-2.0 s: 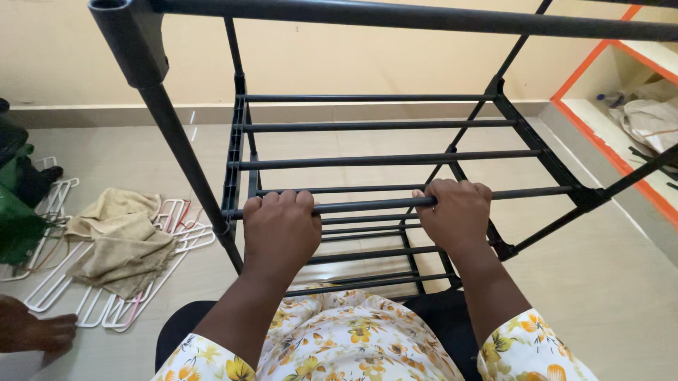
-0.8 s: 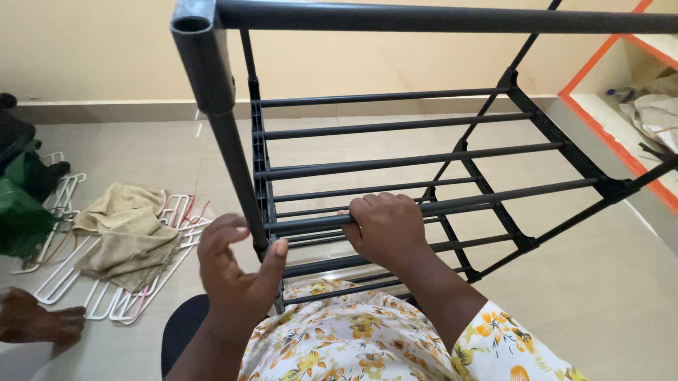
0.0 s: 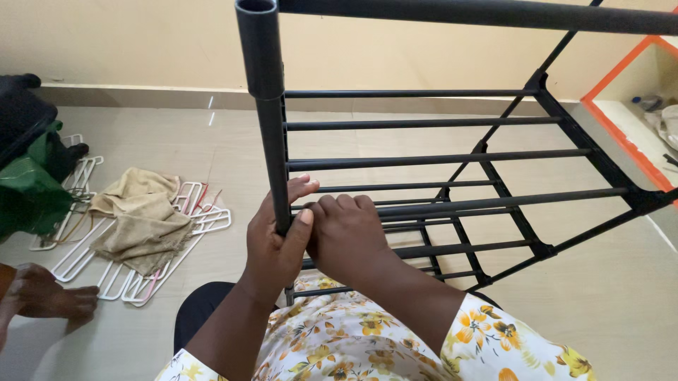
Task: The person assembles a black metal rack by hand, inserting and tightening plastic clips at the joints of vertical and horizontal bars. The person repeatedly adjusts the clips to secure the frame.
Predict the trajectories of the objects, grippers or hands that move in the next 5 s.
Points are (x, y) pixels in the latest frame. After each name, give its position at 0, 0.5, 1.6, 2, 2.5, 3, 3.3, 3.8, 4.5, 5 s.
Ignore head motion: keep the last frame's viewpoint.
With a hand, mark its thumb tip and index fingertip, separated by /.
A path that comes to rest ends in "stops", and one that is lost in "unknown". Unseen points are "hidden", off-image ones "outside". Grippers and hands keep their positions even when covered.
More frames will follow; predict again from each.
black metal shelf rack: (430, 146) (430, 145) (439, 143) (436, 141) (432, 138) (423, 142) (424, 143) (447, 145) (452, 143) (455, 145)
left hand: (306, 212)/(310, 187) (317, 215)/(308, 200) (308, 229)/(301, 188) (303, 228)/(302, 192) (300, 225)/(297, 196) (301, 225)/(299, 193) (301, 228)/(301, 198) (308, 227)/(302, 200) (320, 231)/(317, 204) (317, 237)/(319, 208)
right hand: (308, 231)/(317, 222) (307, 224)/(311, 213) (313, 222)/(318, 211) (321, 229)/(310, 202) (309, 215)/(319, 210) (314, 227)/(324, 220) (312, 218)/(307, 201) (316, 236)/(307, 202) (323, 234)/(325, 216) (323, 225)/(330, 217)

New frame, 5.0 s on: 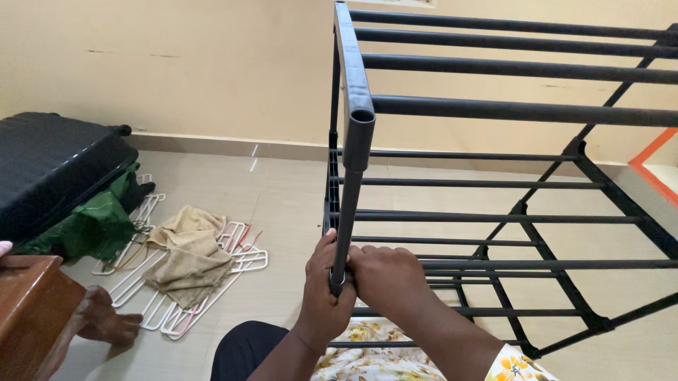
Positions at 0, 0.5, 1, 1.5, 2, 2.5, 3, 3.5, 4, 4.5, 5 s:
black metal shelf rack: (475, 203) (477, 206) (463, 202) (461, 200) (455, 205) (416, 193) (379, 186) (381, 184) (380, 179) (416, 184) (410, 182)
left hand: (343, 280)/(346, 254) (351, 273)/(348, 251) (352, 272)/(344, 250) (351, 267)/(342, 241) (324, 254)/(319, 235) (247, 226)/(232, 216) (369, 244)/(366, 230) (519, 291)/(536, 262) (517, 286)/(522, 258) (499, 289)/(490, 279) (461, 287)/(455, 283)
right hand: (350, 269)/(356, 262) (355, 281)/(358, 279) (351, 279)/(349, 252) (348, 262)/(351, 253) (392, 263)/(398, 243) (494, 271)/(511, 257) (435, 295)/(439, 260) (566, 291)/(575, 272) (518, 283)/(536, 268) (487, 308)/(503, 288) (474, 309)/(468, 289)

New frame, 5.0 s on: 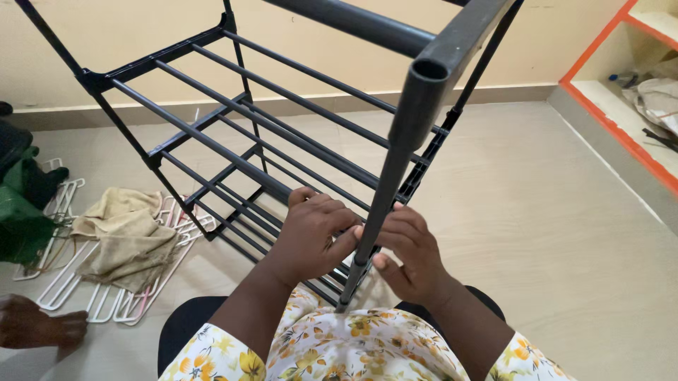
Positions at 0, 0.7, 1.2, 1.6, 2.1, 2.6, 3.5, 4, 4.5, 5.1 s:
black metal shelf rack: (291, 127) (287, 132) (250, 149) (255, 141) (252, 141) (253, 143) (260, 137) (249, 148) stops
left hand: (360, 234)/(357, 232) (361, 250)/(362, 234) (387, 263)/(386, 241) (391, 253)/(398, 227) (393, 237)/(387, 236) (391, 234)/(386, 237) (404, 244)/(406, 224) (407, 246)/(422, 220) (410, 231)/(408, 227) (414, 226)/(410, 231)
right hand: (374, 255)/(367, 236) (391, 293)/(376, 254) (455, 270)/(416, 273) (448, 205)/(400, 184) (482, 247)/(440, 227) (412, 181)/(424, 159) (414, 179)/(421, 151) (418, 176)/(425, 151) (422, 170)/(436, 140) (423, 170)/(434, 139)

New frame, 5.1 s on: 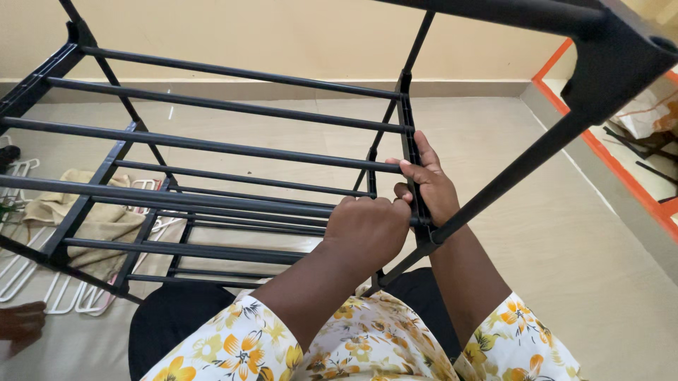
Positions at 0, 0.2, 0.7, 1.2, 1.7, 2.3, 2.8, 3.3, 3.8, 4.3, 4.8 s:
left hand: (394, 219)/(390, 224) (390, 226)/(389, 229) (379, 227)/(378, 207) (389, 199)/(387, 155) (390, 189)/(395, 157) (388, 176)/(391, 175) (392, 177)/(393, 171) (380, 232)/(400, 197) (383, 230)/(401, 196) (386, 228)/(385, 215) (384, 217)/(377, 214)
right hand: (405, 163)/(416, 132) (406, 164)/(417, 134) (406, 161)/(419, 136) (419, 152)/(408, 134) (415, 153)/(410, 138) (414, 153)/(409, 138) (413, 156)/(410, 142) (414, 153)/(409, 140) (462, 207)/(406, 183) (392, 225)/(385, 228) (395, 221)/(386, 239)

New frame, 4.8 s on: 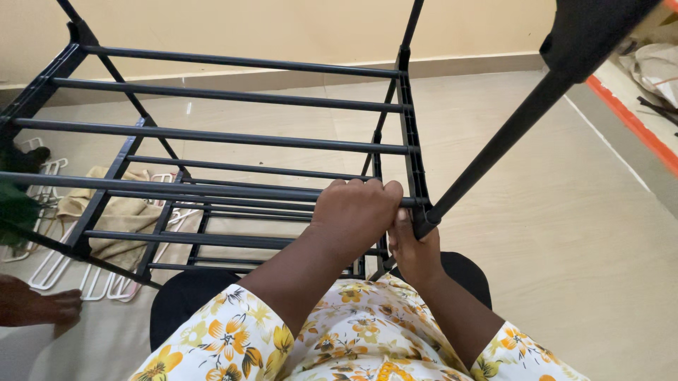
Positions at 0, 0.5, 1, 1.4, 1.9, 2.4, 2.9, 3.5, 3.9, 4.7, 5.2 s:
left hand: (386, 207)/(379, 205) (385, 211)/(381, 206) (386, 212)/(394, 191) (392, 204)/(385, 201) (391, 207)/(384, 203) (393, 209)/(384, 205) (393, 207)/(389, 202) (316, 171)/(377, 138) (287, 164)/(371, 142) (397, 206)/(399, 184) (389, 210)/(400, 185)
right hand: (400, 211)/(391, 229) (398, 211)/(390, 229) (393, 218)/(389, 224) (406, 207)/(405, 230) (410, 216)/(398, 223) (405, 209)/(396, 223) (410, 206)/(401, 222) (404, 207)/(401, 222) (406, 231)/(399, 199) (492, 187)/(464, 179) (433, 222)/(430, 174)

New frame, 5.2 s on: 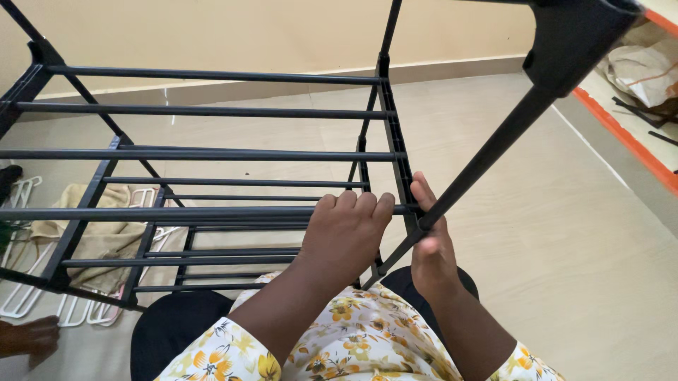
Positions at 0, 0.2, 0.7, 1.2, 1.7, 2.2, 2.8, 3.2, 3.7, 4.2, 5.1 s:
left hand: (376, 223)/(386, 198) (376, 222)/(374, 213) (373, 214)/(369, 212) (370, 228)/(381, 190) (357, 233)/(363, 195) (375, 213)/(366, 200) (381, 218)/(377, 198) (390, 215)/(393, 187) (400, 211)/(385, 196) (398, 210)/(377, 199) (395, 210)/(400, 184)
right hand: (419, 236)/(416, 186) (392, 232)/(404, 180) (392, 223)/(398, 187) (387, 224)/(392, 189) (393, 223)/(399, 186) (384, 214)/(388, 187) (387, 218)/(394, 188) (391, 213)/(413, 172) stops

